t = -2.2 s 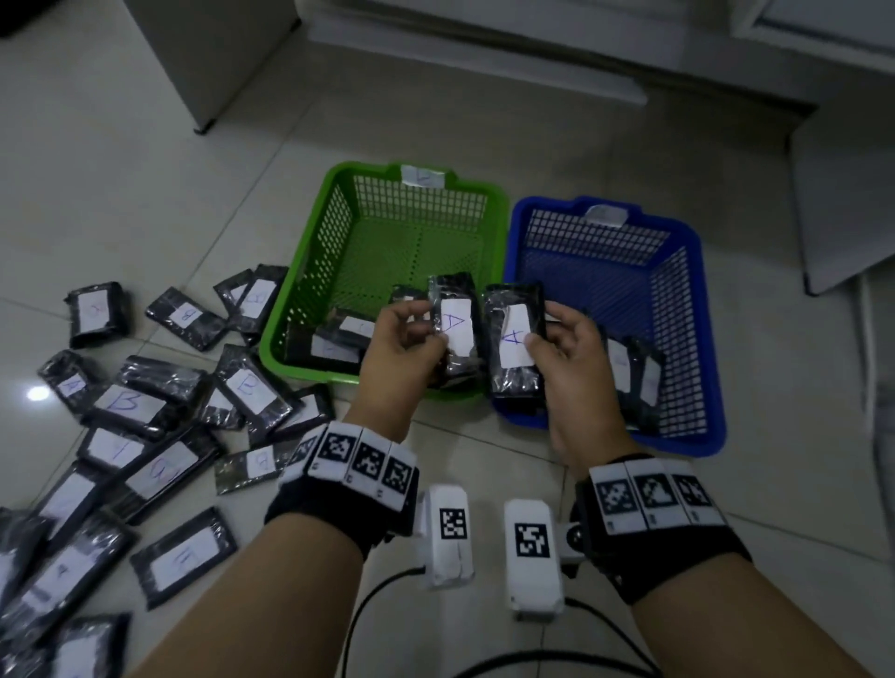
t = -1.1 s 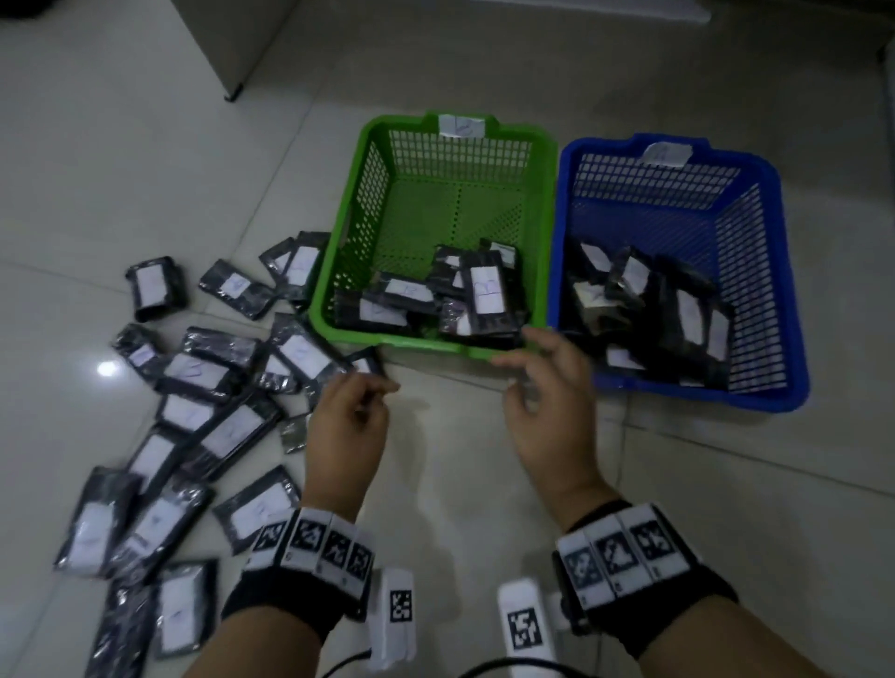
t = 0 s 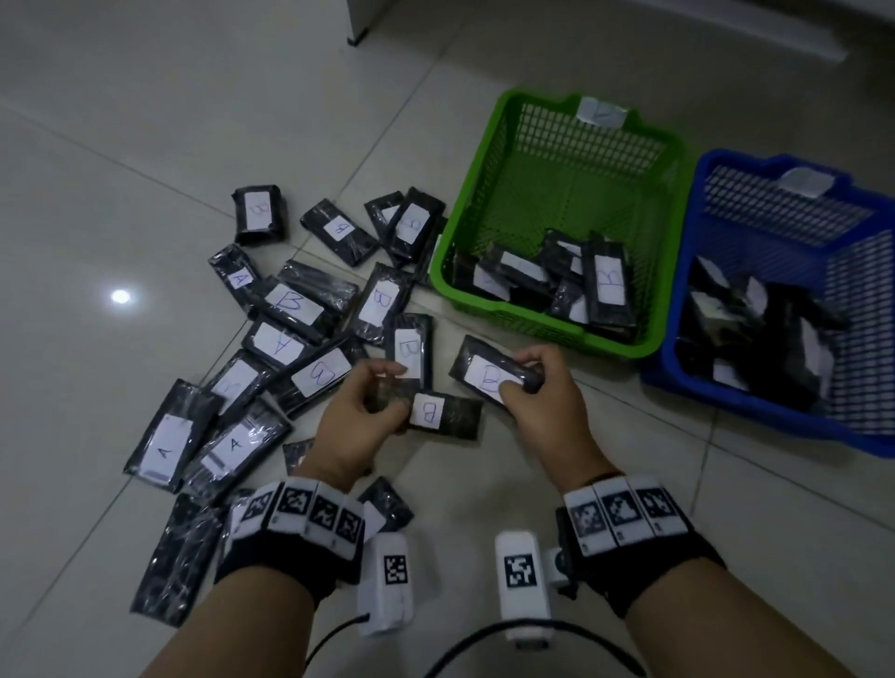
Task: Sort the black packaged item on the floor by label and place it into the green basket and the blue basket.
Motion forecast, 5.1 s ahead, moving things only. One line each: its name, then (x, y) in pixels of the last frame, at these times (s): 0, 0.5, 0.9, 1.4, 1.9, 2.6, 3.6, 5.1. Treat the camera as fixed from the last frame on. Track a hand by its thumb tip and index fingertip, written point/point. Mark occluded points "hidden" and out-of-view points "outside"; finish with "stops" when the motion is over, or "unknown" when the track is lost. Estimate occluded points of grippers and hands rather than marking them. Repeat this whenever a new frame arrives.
slim olive-black packet labelled B: (431, 412) (515, 282) (501, 256) (501, 256) (501, 256) hidden hidden hidden
black packet labelled B: (492, 372) (587, 260) (562, 262) (562, 262) (562, 262) hidden hidden hidden
long black packet labelled B: (319, 373) (319, 373) (319, 373) (323, 370) (337, 358) (494, 247) (549, 258) (549, 258)
black packet labelled B: (408, 350) (408, 350) (407, 352) (406, 355) (425, 328) (573, 263) (607, 286) (607, 286)
black packet with white label: (298, 454) (298, 454) (298, 454) (298, 454) (298, 454) (298, 454) (330, 456) (510, 235)
black packet labelled A: (380, 506) (380, 506) (380, 506) (380, 506) (380, 506) hidden (347, 539) (722, 296)
left hand: (412, 399)/(405, 372) (505, 259)/(470, 249) (439, 291)/(447, 267) (313, 398)/(288, 360) (307, 365)/(315, 374) (478, 272)/(466, 252) (308, 493)/(297, 438) (544, 327)/(567, 318)
right hand: (510, 384)/(518, 361) (616, 271)/(635, 265) (573, 304)/(576, 286) (385, 380)/(424, 349) (432, 350)/(443, 337) (599, 300)/(604, 271) (362, 540)/(369, 490) (719, 340)/(739, 311)

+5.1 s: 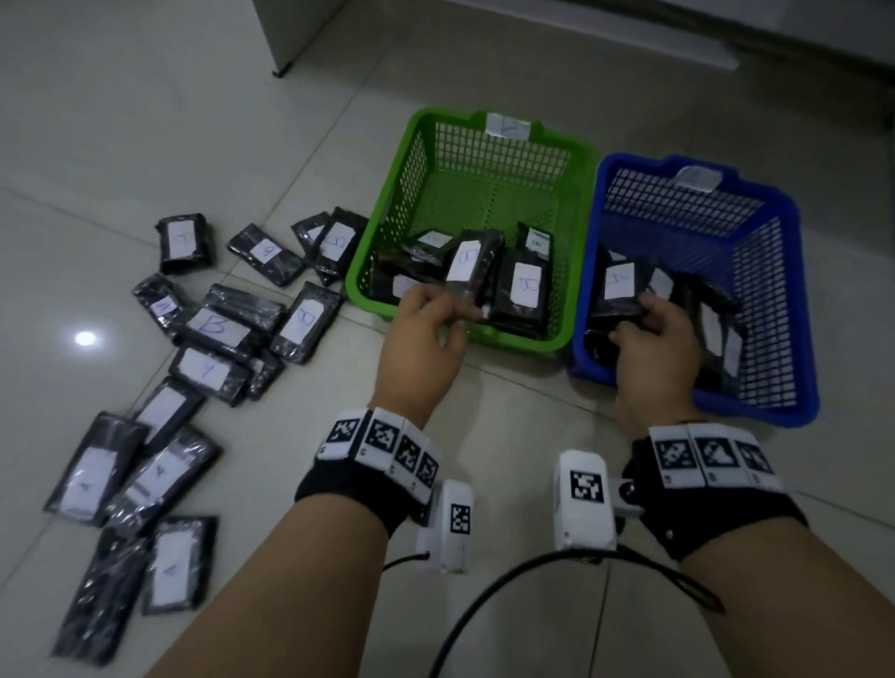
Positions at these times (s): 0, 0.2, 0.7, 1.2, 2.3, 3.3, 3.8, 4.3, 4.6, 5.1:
black packet labelled A: (620, 284) (595, 286) (595, 286) (595, 286) (595, 286) hidden hidden hidden hidden hidden
long flat black packet labelled A: (102, 594) (102, 594) (128, 560) (134, 582) (369, 416) (600, 300) (628, 304) stops
black packet labelled A: (178, 563) (178, 563) (170, 567) (198, 518) (416, 417) (684, 304) (652, 308) hidden hidden hidden
black packet with barcode label A: (161, 478) (161, 478) (161, 478) (161, 478) (161, 478) (161, 478) (161, 478) (161, 478) (163, 474) (203, 395)
black packet labelled A: (207, 370) (207, 370) (207, 370) (207, 370) (207, 370) (207, 370) (207, 370) (208, 367) (202, 367) (285, 326)
left hand: (456, 326)/(477, 316) (321, 402)/(341, 389) (143, 586)/(97, 558) (108, 582)/(114, 541) (336, 421)/(336, 386) (591, 320)/(597, 287) (300, 393)/(315, 376) (185, 454)/(144, 417) (179, 504)/(147, 450) (239, 426)/(191, 372)
right hand: (626, 326)/(643, 298) (505, 367)/(500, 333) (165, 590)/(186, 516) (208, 513)/(214, 480) (427, 403)/(449, 369) (663, 341)/(672, 307) (436, 394)/(416, 374) (221, 387)/(230, 370) (202, 404)/(203, 372) (291, 337)/(292, 328)

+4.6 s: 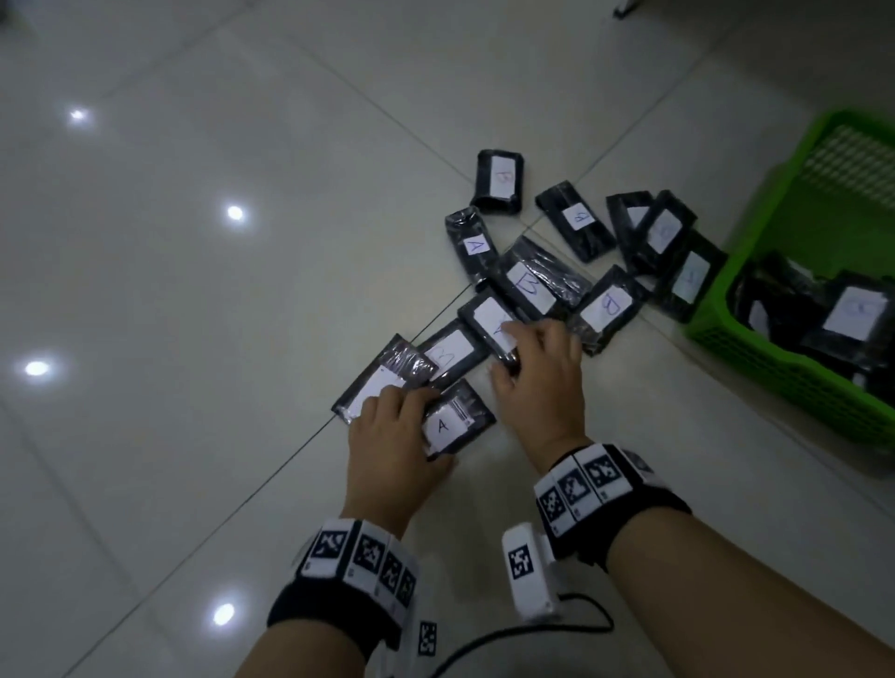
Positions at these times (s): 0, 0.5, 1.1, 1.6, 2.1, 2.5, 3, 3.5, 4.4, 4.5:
black packet with barcode label A: (450, 422) (543, 370) outside outside outside stops
black packet labelled A: (494, 324) (619, 320) outside outside outside stops
black packet labelled B: (552, 345) (552, 345) (552, 345) (552, 345) (552, 345) (550, 345) (548, 345) (609, 350) (812, 281) (812, 281)
black packet labelled B: (607, 308) (607, 308) (607, 308) (607, 308) (607, 308) (607, 308) (610, 305) (683, 315) (860, 314) (860, 314)
left hand: (455, 457)/(436, 391) (572, 417)/(535, 341) outside outside outside (618, 349)/(616, 321) (565, 378)/(523, 310) (584, 310)/(598, 294) (658, 304)/(674, 281) (574, 326)/(580, 293)
right hand: (496, 365)/(505, 333) (642, 340)/(636, 327) outside outside outside (780, 411)/(767, 370) (597, 342)/(596, 302) (701, 328)/(714, 305) (801, 337)/(798, 298) (720, 342)/(713, 293)

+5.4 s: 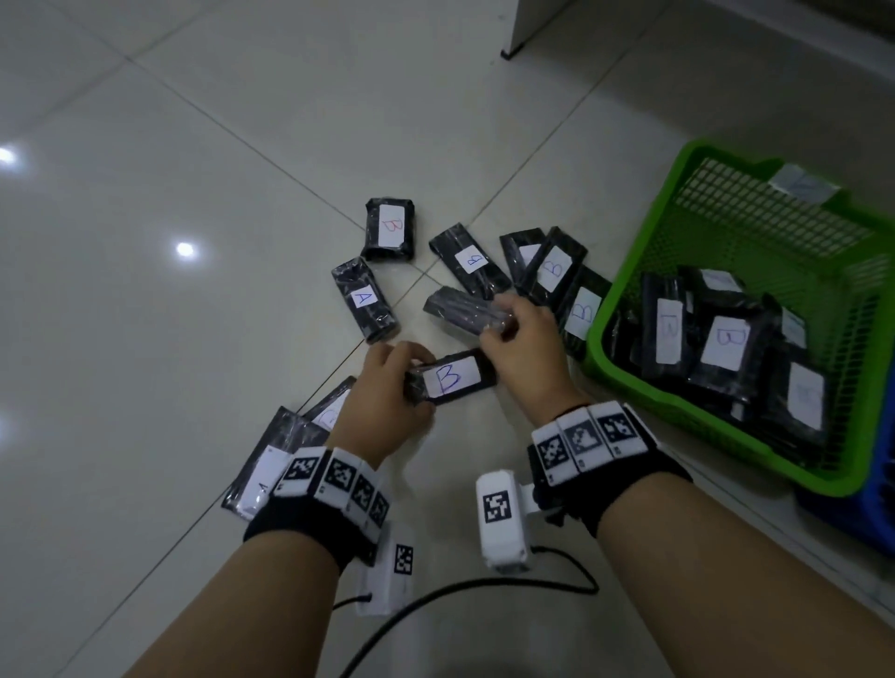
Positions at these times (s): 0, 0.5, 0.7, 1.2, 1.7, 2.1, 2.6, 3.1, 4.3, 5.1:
black packet with bold B label: (452, 376) (536, 330) (607, 318) (688, 337) (688, 350) stops
shiny black packet with small B label: (467, 312) (606, 251) (677, 264) (742, 290) (740, 277) stops
large black packet labelled A: (268, 466) (268, 466) (268, 466) (268, 466) (268, 466) (284, 454) (359, 391) (591, 332) outside outside
black packet labelled B: (333, 407) (333, 407) (333, 407) (333, 407) (333, 415) (333, 422) (436, 366) (721, 334) (799, 374) (799, 374)
left hand: (430, 408)/(431, 363) (517, 369)/(511, 321) (587, 360)/(584, 308) (674, 372)/(679, 320) (397, 418)/(404, 394) (318, 486)/(262, 430) (365, 412)/(329, 353) (587, 375)/(568, 299) (680, 333)/(709, 319) (391, 325)/(340, 296)
right hand: (486, 331)/(490, 300) (668, 269)/(647, 278) (746, 281)/(720, 297) (771, 327)/(770, 318) (546, 390)/(538, 346) (362, 430)/(320, 378) (437, 382)/(440, 364) (746, 356)/(774, 351) (800, 434)/(797, 393) (485, 306)/(472, 269)

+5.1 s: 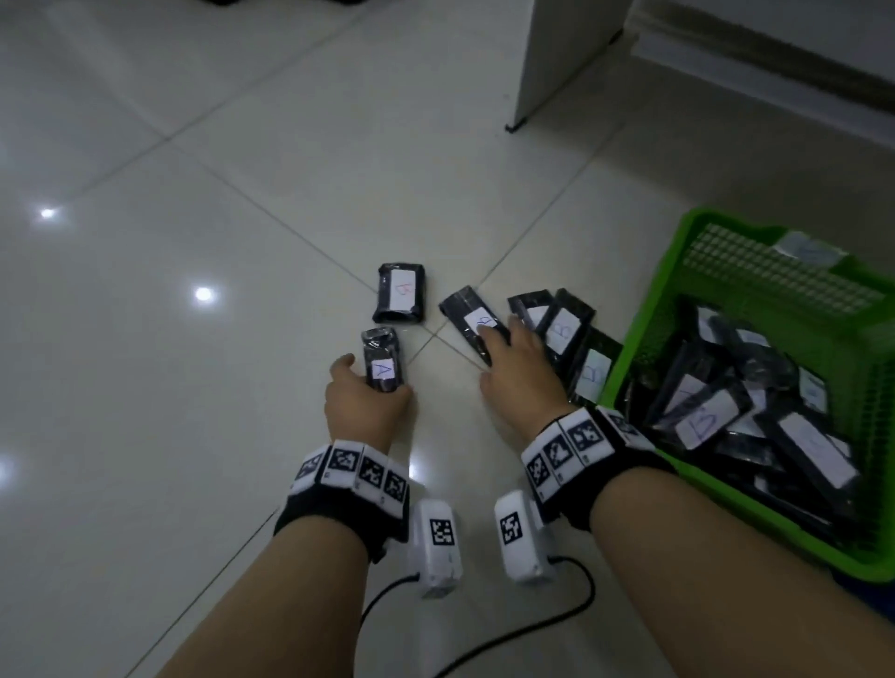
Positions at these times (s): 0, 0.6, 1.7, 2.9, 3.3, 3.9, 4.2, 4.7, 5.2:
narrow black packet with small A label: (382, 362) (439, 364) outside outside stops
narrow black packet with small B label: (477, 320) (566, 322) (743, 355) stops
black packet labelled B: (562, 330) (562, 330) (562, 330) (562, 330) (554, 331) (501, 333) (500, 309) (611, 279) (704, 307)
black packet with faint B label: (593, 372) (593, 372) (593, 372) (593, 372) (593, 372) (593, 372) (564, 338) (687, 295) (766, 312)
left hand: (403, 389)/(353, 359) (458, 394)/(436, 350) outside (508, 325)/(517, 314) (545, 349)/(525, 336) (494, 351)/(492, 344) (490, 328)/(487, 312) (615, 293)/(596, 273) (688, 313)/(693, 300)
right hand: (496, 369)/(483, 331) (576, 369)/(577, 349) outside (623, 339)/(624, 300) (600, 353)/(606, 301) (576, 365)/(586, 329) (582, 314)/(583, 309) (742, 280)/(742, 268) (803, 316)/(820, 288)

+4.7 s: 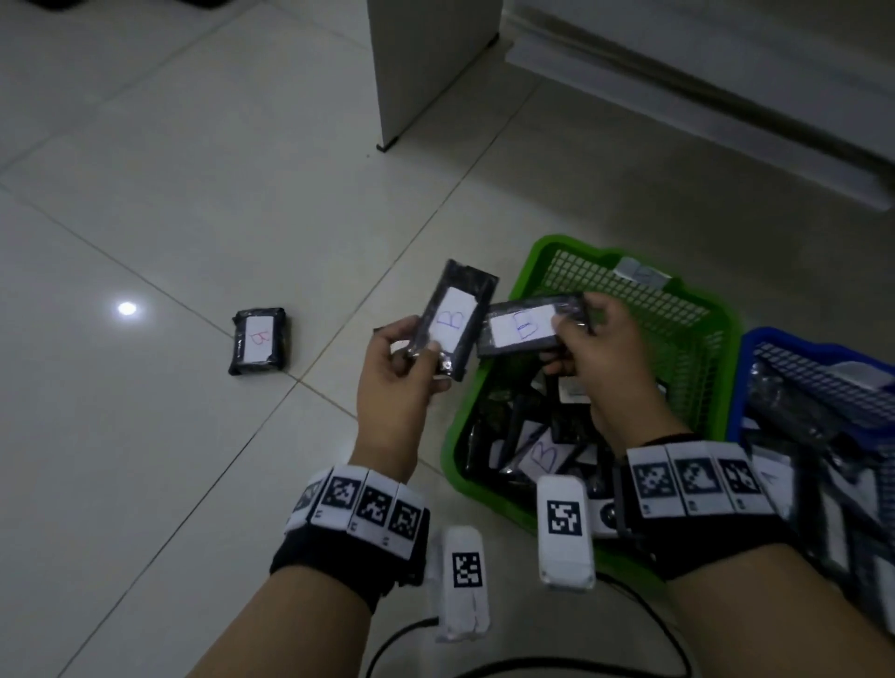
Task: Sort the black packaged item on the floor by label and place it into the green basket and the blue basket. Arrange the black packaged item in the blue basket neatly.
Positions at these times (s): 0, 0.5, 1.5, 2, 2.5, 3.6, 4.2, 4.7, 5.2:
blue plastic basket: (818, 468) (818, 468) (818, 468) (818, 468) (818, 468) (779, 520) (783, 520) (771, 519) (767, 537)
black packet labelled B: (452, 319) (549, 333) (549, 333) hidden hidden hidden hidden hidden hidden
black packet with faint B label: (529, 326) (608, 332) (608, 332) hidden hidden hidden hidden hidden hidden
flat black packet labelled B: (396, 355) (396, 355) (397, 345) (595, 345) (617, 327) stops
thick black packet with red B label: (259, 340) (259, 340) (287, 341) (525, 339) stops
left hand: (435, 346)/(420, 324) (511, 355)/(518, 340) (293, 342)/(272, 341) (517, 347)/(513, 312) (656, 367)/(671, 357) (711, 438)/(736, 388) (699, 434)/(731, 389) (701, 431)/(734, 389) (702, 445)/(726, 401)
right hand: (558, 319)/(561, 305) (610, 351)/(629, 320) (397, 354)/(410, 340) (599, 366)/(618, 332) (771, 418)/(764, 397) (844, 530)/(879, 497) (855, 545)/(850, 507) (851, 553)/(846, 514) (874, 556)/(855, 530)

